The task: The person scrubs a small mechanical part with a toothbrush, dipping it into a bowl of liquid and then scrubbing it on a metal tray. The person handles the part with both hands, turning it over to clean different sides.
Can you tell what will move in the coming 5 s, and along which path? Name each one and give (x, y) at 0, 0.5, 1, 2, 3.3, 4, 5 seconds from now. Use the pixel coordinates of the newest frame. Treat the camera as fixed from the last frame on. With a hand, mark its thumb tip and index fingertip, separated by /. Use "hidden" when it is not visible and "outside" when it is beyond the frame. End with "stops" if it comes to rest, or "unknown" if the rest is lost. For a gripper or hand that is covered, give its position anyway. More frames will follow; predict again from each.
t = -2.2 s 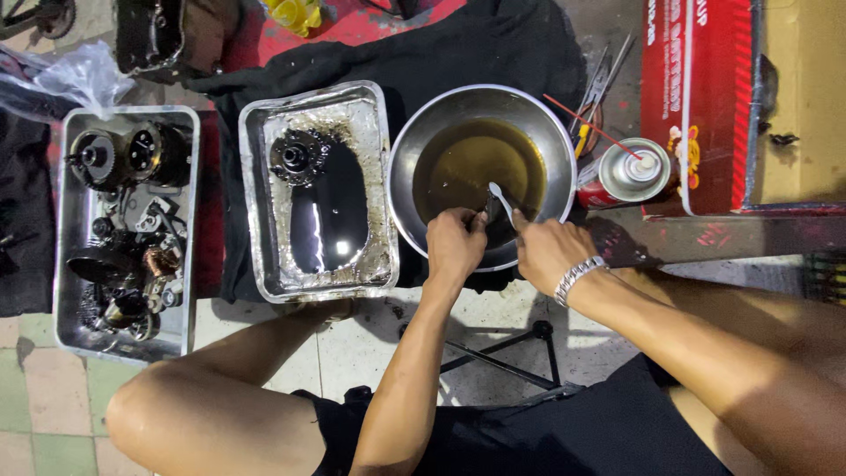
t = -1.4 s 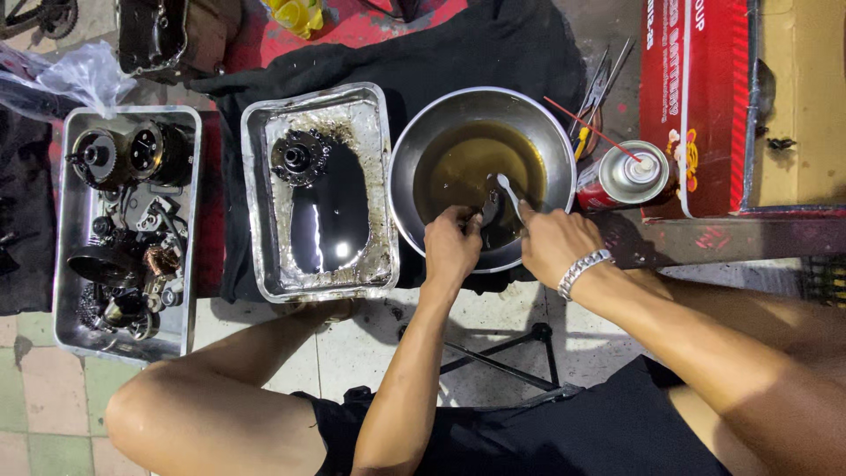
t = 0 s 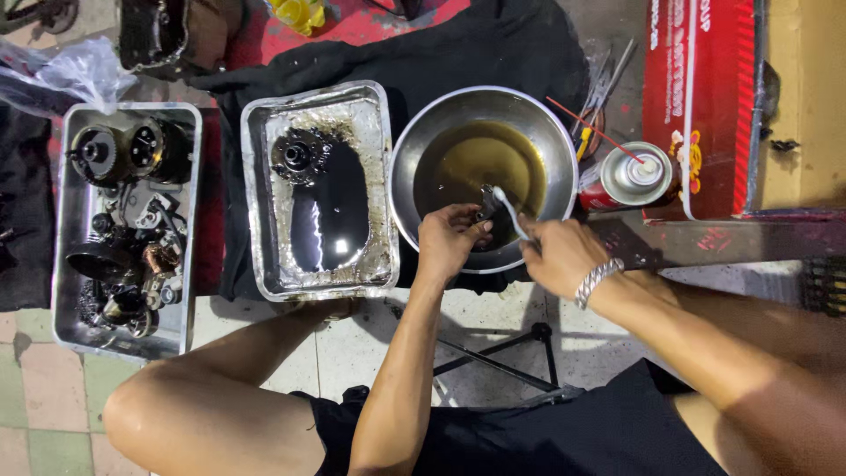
grey-white toothbrush: (516, 221) (505, 242) (515, 218) (524, 213) (518, 220) (503, 228) (526, 211)
curved dark metal part: (484, 209) (487, 202) (487, 204) (473, 198) (470, 204) (472, 205) (440, 184)
left hand: (489, 224)/(479, 211) (486, 222)/(481, 207) (490, 217)/(485, 205) (469, 215)/(467, 204) (477, 209)/(464, 199) (476, 208)/(466, 199) (442, 187)/(433, 185)
right hand: (523, 247)/(520, 224) (517, 269)/(507, 237) (527, 242)/(519, 218) (531, 233)/(523, 200) (532, 243)/(522, 215) (522, 257)/(510, 225) (538, 235)/(530, 208)

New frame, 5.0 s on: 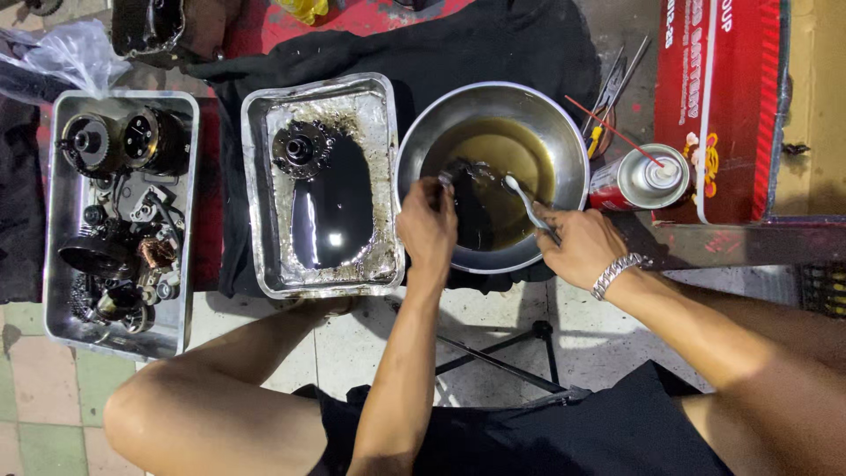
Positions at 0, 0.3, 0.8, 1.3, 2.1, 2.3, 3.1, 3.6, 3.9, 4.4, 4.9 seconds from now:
grey-white toothbrush: (531, 213) (531, 214) (538, 200) (523, 216) (515, 218) (515, 217) (520, 220) (513, 232) (511, 230) (507, 230) (515, 212)
curved dark metal part: (444, 184) (447, 169) (492, 209) (483, 209) (472, 208) (479, 209) (484, 205) (486, 203) stops
left hand: (447, 187)/(437, 185) (451, 187)/(438, 193) (493, 214)/(491, 225) (477, 208)/(470, 220) (479, 210)/(466, 196) (478, 215)/(469, 192) (483, 212)/(472, 199) stops
right hand: (543, 237)/(535, 210) (540, 236)/(534, 205) (544, 223)/(540, 193) (538, 240)/(527, 209) (529, 239)/(517, 208) (527, 235)/(517, 207) (535, 240)/(524, 219) (525, 252)/(514, 224) (518, 247)/(518, 235) (522, 256)/(512, 224) (526, 230)/(513, 202)

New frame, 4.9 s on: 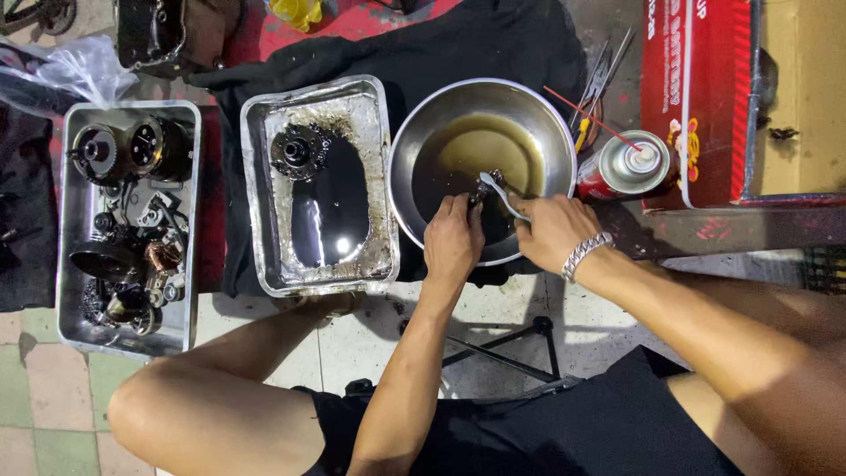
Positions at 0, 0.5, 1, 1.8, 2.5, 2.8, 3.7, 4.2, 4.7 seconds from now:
grey-white toothbrush: (509, 206) (504, 220) (505, 225) (492, 221) (511, 210) (512, 214) (530, 218) stops
left hand: (477, 207)/(469, 199) (475, 200)/(467, 199) (471, 195)/(465, 209) (468, 194)/(470, 211) (477, 197)/(463, 207) (476, 195)/(463, 208) (462, 199)/(456, 178) (469, 206)/(455, 174) (468, 208)/(452, 178)
right hand: (520, 224)/(507, 197) (518, 241)/(504, 210) (515, 257)/(511, 224) (506, 251)/(498, 220) (520, 232)/(513, 206) (523, 240)/(517, 213) (533, 236)/(532, 206) (523, 233)/(523, 209) (526, 239)/(531, 218)

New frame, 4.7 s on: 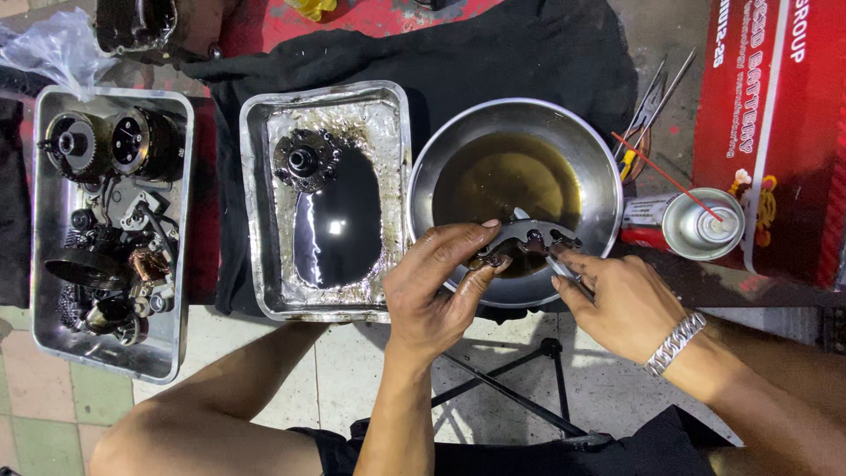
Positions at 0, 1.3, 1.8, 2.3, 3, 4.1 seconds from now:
curved dark metal part: (527, 238) (481, 221) (519, 249) (528, 261) (527, 268) (507, 239)
left hand: (502, 265)/(486, 230) (470, 239)/(459, 214) (494, 285)/(486, 243) (497, 290)/(491, 249) (502, 298)/(490, 255) (497, 261)/(480, 206)
right hand: (555, 283)/(559, 256) (568, 273)/(563, 236) (563, 278)/(564, 247) stops

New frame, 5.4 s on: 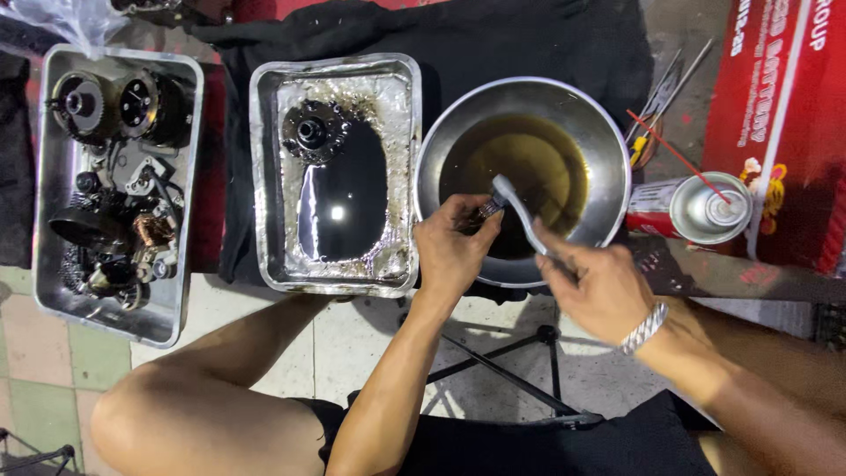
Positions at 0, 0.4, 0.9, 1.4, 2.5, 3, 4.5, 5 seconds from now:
grey-white toothbrush: (531, 231) (550, 202) (603, 183) (608, 179) (526, 239) (520, 240) (522, 248) (521, 219)
curved dark metal part: (484, 210) (490, 210) (548, 218) (550, 220) (495, 190) (493, 188) (506, 183) (494, 195)
left hand: (497, 215)/(484, 199) (504, 214)/(490, 205) (526, 245)/(524, 220) (524, 238)/(522, 222) (494, 210)/(482, 188) (495, 209)/(481, 188) (498, 205)/(488, 181) (496, 209)/(486, 183)
right hand: (540, 262)/(539, 228) (556, 239)/(567, 195) (585, 206)/(574, 209) (585, 205)/(572, 196) (536, 267)/(541, 247) (533, 266)/(537, 255) (523, 267)/(531, 282) (528, 246)/(533, 259)

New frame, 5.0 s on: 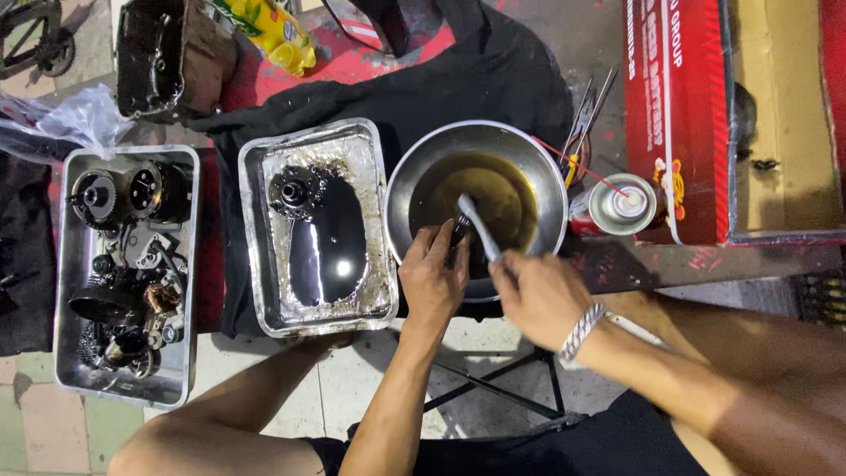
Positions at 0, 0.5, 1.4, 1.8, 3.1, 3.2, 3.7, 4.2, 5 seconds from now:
grey-white toothbrush: (489, 243) (516, 229) (519, 225) (520, 226) (521, 229) (520, 229) (519, 230) (522, 230) (513, 234)
curved dark metal part: (461, 225) (439, 194) (472, 196) (460, 196) (446, 183) (447, 209) (450, 173) (455, 151) (421, 210)
left hand: (465, 237)/(453, 215) (438, 201)/(425, 192) (476, 210)/(458, 202) (453, 210)/(451, 201) (448, 194)/(441, 187) (445, 209)/(432, 207) (452, 195)/(439, 188) (436, 182)/(437, 170) (425, 206)/(420, 198)
right hand: (497, 266)/(506, 278) (518, 242)/(530, 254) (520, 242)/(533, 252) (520, 243)/(534, 253) (522, 246)/(535, 253) (520, 247)/(536, 253) (520, 248)/(533, 253) (522, 247)/(537, 254) (512, 250)/(527, 252)

